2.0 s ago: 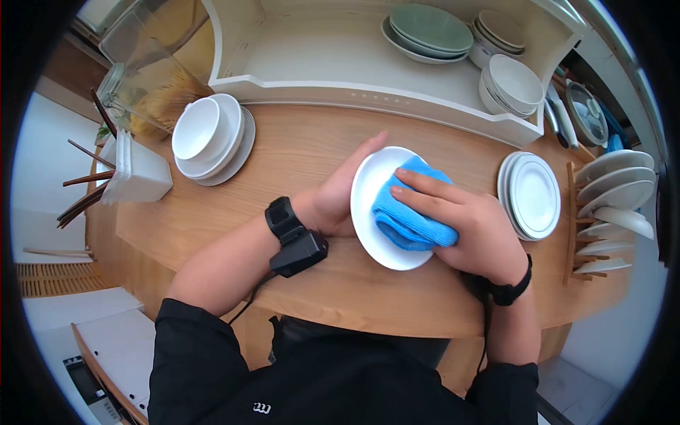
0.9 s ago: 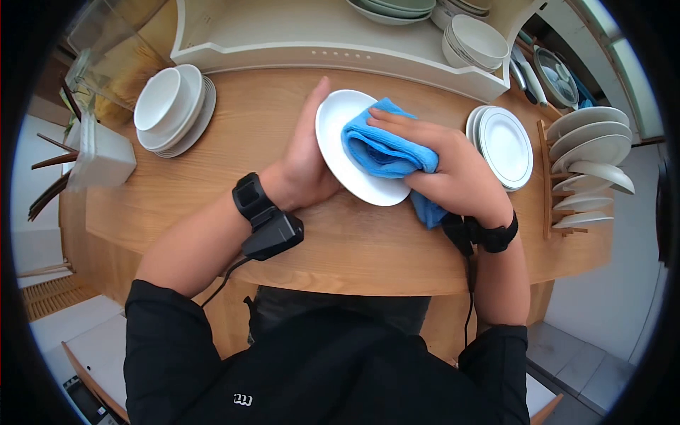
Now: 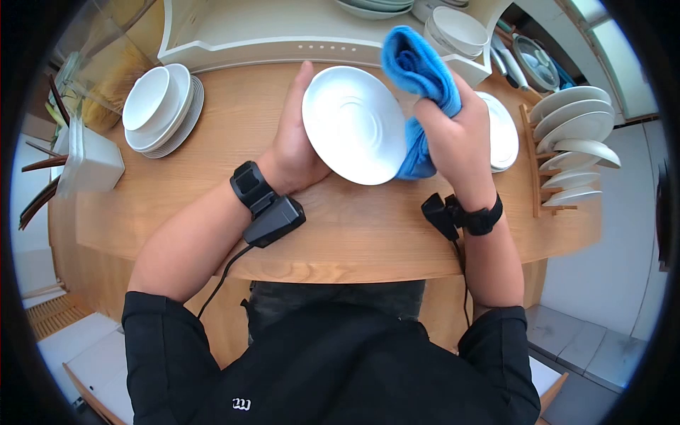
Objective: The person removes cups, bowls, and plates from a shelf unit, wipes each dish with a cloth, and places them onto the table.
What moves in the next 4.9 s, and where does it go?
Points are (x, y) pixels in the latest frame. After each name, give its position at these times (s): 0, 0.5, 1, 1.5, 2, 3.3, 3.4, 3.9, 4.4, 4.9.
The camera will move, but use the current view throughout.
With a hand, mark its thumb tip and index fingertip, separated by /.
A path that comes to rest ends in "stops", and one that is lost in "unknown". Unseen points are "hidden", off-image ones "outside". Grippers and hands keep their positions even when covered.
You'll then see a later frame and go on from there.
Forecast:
plain white shallow dish: (355, 125) (353, 139) (348, 136) (359, 161) (359, 145) (357, 143) (349, 138) (369, 144) (346, 143) (343, 120)
blue microfiber cloth: (423, 90) (369, 111) (406, 164) (374, 129) (385, 118) (401, 139) (398, 151) (377, 193) (403, 144) (367, 161)
left hand: (306, 62)/(374, 81) (311, 75)/(373, 83) (304, 61)/(368, 87) (347, 73)/(395, 108) (332, 68)/(384, 99) (319, 70)/(384, 98) (307, 70)/(376, 94) (339, 82)/(391, 119) (315, 69)/(374, 102) (272, 52)/(360, 66)
right hand: (418, 104)/(411, 69) (376, 131)/(359, 107) (427, 176)/(396, 159) (388, 149)/(360, 119) (406, 144)/(378, 116) (422, 159)/(404, 141) (421, 167)/(400, 150) (384, 211)/(360, 197) (428, 167)/(401, 143) (371, 188)/(365, 153)

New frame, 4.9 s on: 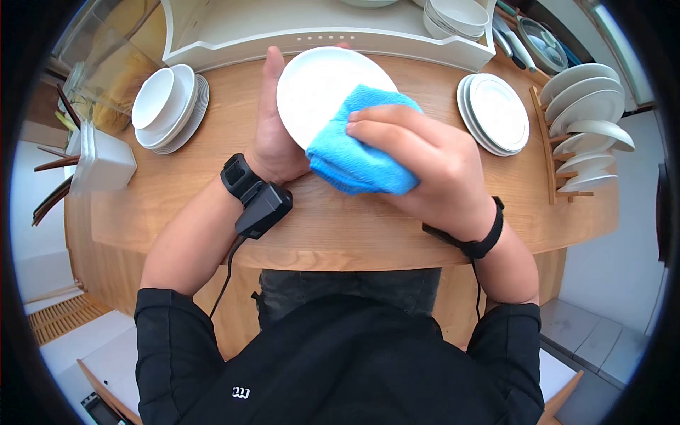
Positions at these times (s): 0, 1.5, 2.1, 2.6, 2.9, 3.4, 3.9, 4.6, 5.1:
plain white shallow dish: (338, 104) (359, 121) (364, 134) (361, 120) (386, 150) (376, 123) (366, 89) (327, 76) (355, 93)
blue microfiber cloth: (362, 142) (356, 161) (398, 123) (401, 112) (421, 81) (421, 86) (350, 131) (422, 88) (433, 89)
left hand: (262, 44)/(353, 51) (312, 66)/(355, 86) (337, 72)/(368, 90) (323, 63)/(357, 77) (390, 139)/(386, 102) (386, 128)/(364, 88) (365, 117)/(349, 83) (322, 61)/(301, 44) (282, 61)/(367, 59)
right hand: (369, 171)/(358, 133) (386, 182)/(349, 162) (405, 155)/(390, 134) (417, 141)/(396, 114) (429, 112)/(416, 66) (435, 123)/(409, 52) (386, 177)/(341, 92) (411, 126)/(413, 49) (429, 112)/(424, 47)

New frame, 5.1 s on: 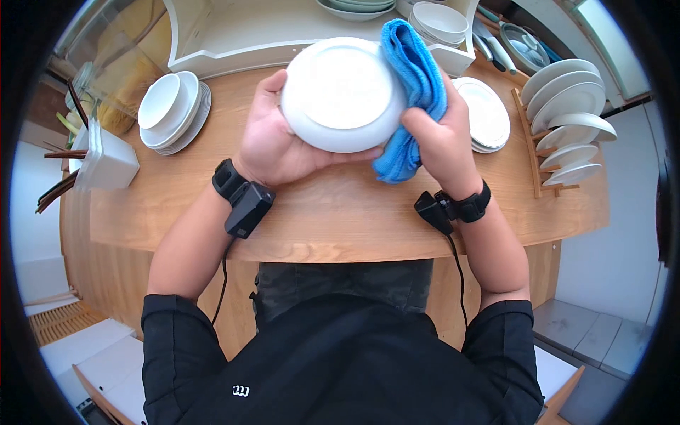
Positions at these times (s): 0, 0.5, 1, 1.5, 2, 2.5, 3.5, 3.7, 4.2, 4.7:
plain white shallow dish: (344, 95) (323, 83) (331, 89) (316, 92) (335, 84) (260, 108) stops
blue microfiber cloth: (412, 90) (363, 96) (330, 148) (381, 92) (445, 78) (461, 76) (533, 80) (538, 82) (539, 80) (544, 82)
left hand: (282, 68)/(354, 66) (259, 55)/(325, 54) (261, 64)/(342, 74) (305, 78)/(331, 71) (311, 113)/(335, 89) (235, 134)/(270, 115) (289, 137)/(303, 96) (439, 144)/(456, 92) (477, 155)/(490, 115) (483, 136)/(485, 105)
right hand: (409, 110)/(403, 54) (380, 132)/(356, 72) (357, 173)/(307, 152) (402, 124)/(366, 75) (448, 78)/(437, 70) (467, 75)/(455, 65) (545, 88)/(531, 57) (553, 96)/(537, 59) (557, 97)/(534, 57) (559, 99)/(539, 59)

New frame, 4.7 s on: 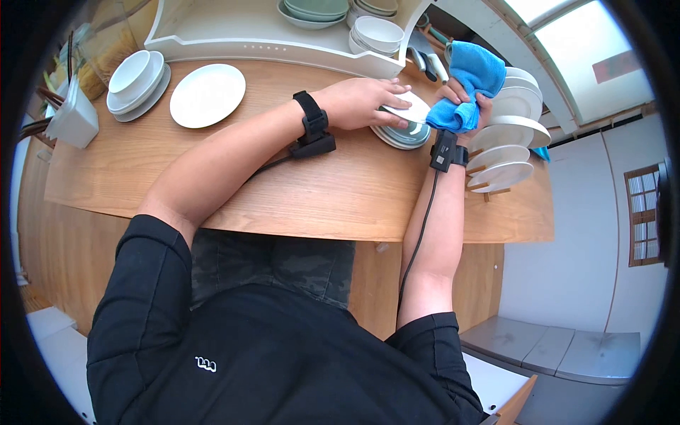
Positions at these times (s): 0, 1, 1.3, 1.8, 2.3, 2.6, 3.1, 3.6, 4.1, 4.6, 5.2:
blue microfiber cloth: (469, 83) (425, 75) (335, 64) (308, 72) (280, 107) (297, 103) (343, 73) (306, 77) (251, 82) outside outside
white plate with logo underneath: (403, 105) (323, 60) (286, 77) (277, 100) (262, 83) (249, 148) (263, 71) (244, 61) (257, 64) outside (307, 21)
left hand: (401, 128)/(409, 104) (298, 50)/(317, 45) (285, 80)/(295, 72) (275, 108)/(286, 94) (235, 42)/(259, 63) (251, 105)/(254, 134) (219, 34)/(263, 40) (197, 22)/(268, 12) (240, 14)/(295, 26) outside outside
right hand: (482, 97)/(466, 63) (430, 82)/(415, 61) (350, 91)/(335, 35) (325, 97)/(295, 53) (282, 131)/(264, 102) (298, 125)/(279, 91) (332, 85)/(331, 70) (286, 86)/(306, 55) (271, 104)/(238, 74) (250, 20)/outside outside

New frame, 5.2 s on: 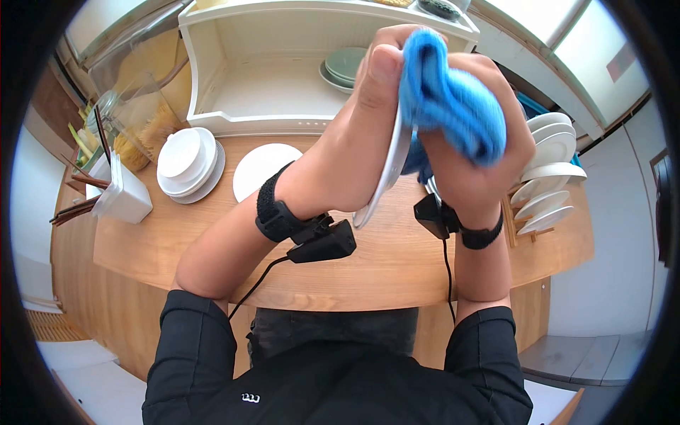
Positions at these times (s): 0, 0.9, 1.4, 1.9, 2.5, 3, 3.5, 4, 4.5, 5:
blue microfiber cloth: (448, 102) (397, 107) (385, 126) (392, 177) (443, 196) (469, 188) (461, 178) (468, 221) (483, 221) (450, 246)
white plate with logo underneath: (390, 159) (301, 89) (279, 98) (277, 117) (307, 123) (303, 171) (301, 194) (307, 169) (357, 153) (377, 145)
left hand: (372, 50)/(431, 45) (245, 6)/outside (203, 24)/(276, 17) (174, 20)/outside (143, 21)/outside (49, 333)/(58, 97) unknown
right hand: (418, 113)/(431, 65) (392, 116)/(388, 85) (359, 152)/(372, 122) (375, 185)/(381, 182) (411, 220)/(441, 210) (419, 257)/(455, 176) (415, 219)/(443, 168) (431, 230)/(470, 214) (462, 238)/(482, 248) (447, 247)/(464, 258)

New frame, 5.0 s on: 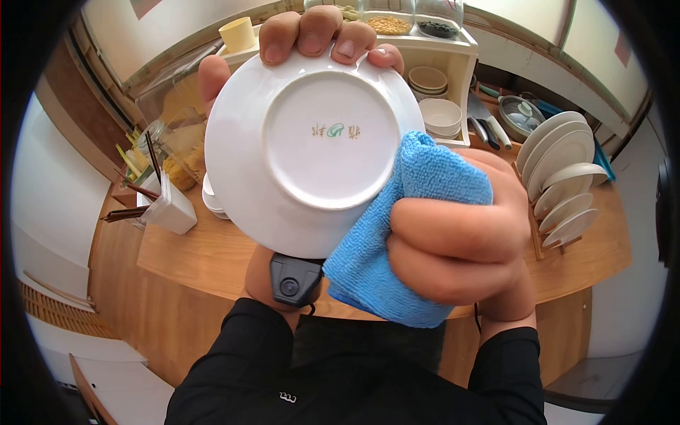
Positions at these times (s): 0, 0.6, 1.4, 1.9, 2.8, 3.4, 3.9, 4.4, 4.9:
blue microfiber cloth: (404, 228) (425, 156) (482, 153) (431, 188) (476, 202) (484, 171) (494, 153) (528, 163) (460, 206)
white plate with logo underneath: (318, 150) (316, 133) (391, 70) (339, 85) (387, 98) (369, 87) (373, 98) (458, 139) (432, 143)
left hand: (216, 59)/(256, 65) (238, 52)/(273, 60) (492, 143)/outside (176, 134)/outside (227, 80)/(329, 17) (203, 87)/(321, 9) (206, 121)/(331, 48) (402, 184)/(502, 60) (500, 64)/(475, 20)
right hand: (406, 232)/(412, 236) (404, 193)/(426, 139) (449, 138)/(485, 116) (400, 239)/(431, 191) (441, 220)/(473, 197) (450, 191)/(483, 178) (462, 175)/(492, 148) (538, 254)/(532, 165) (427, 224)/(470, 224)

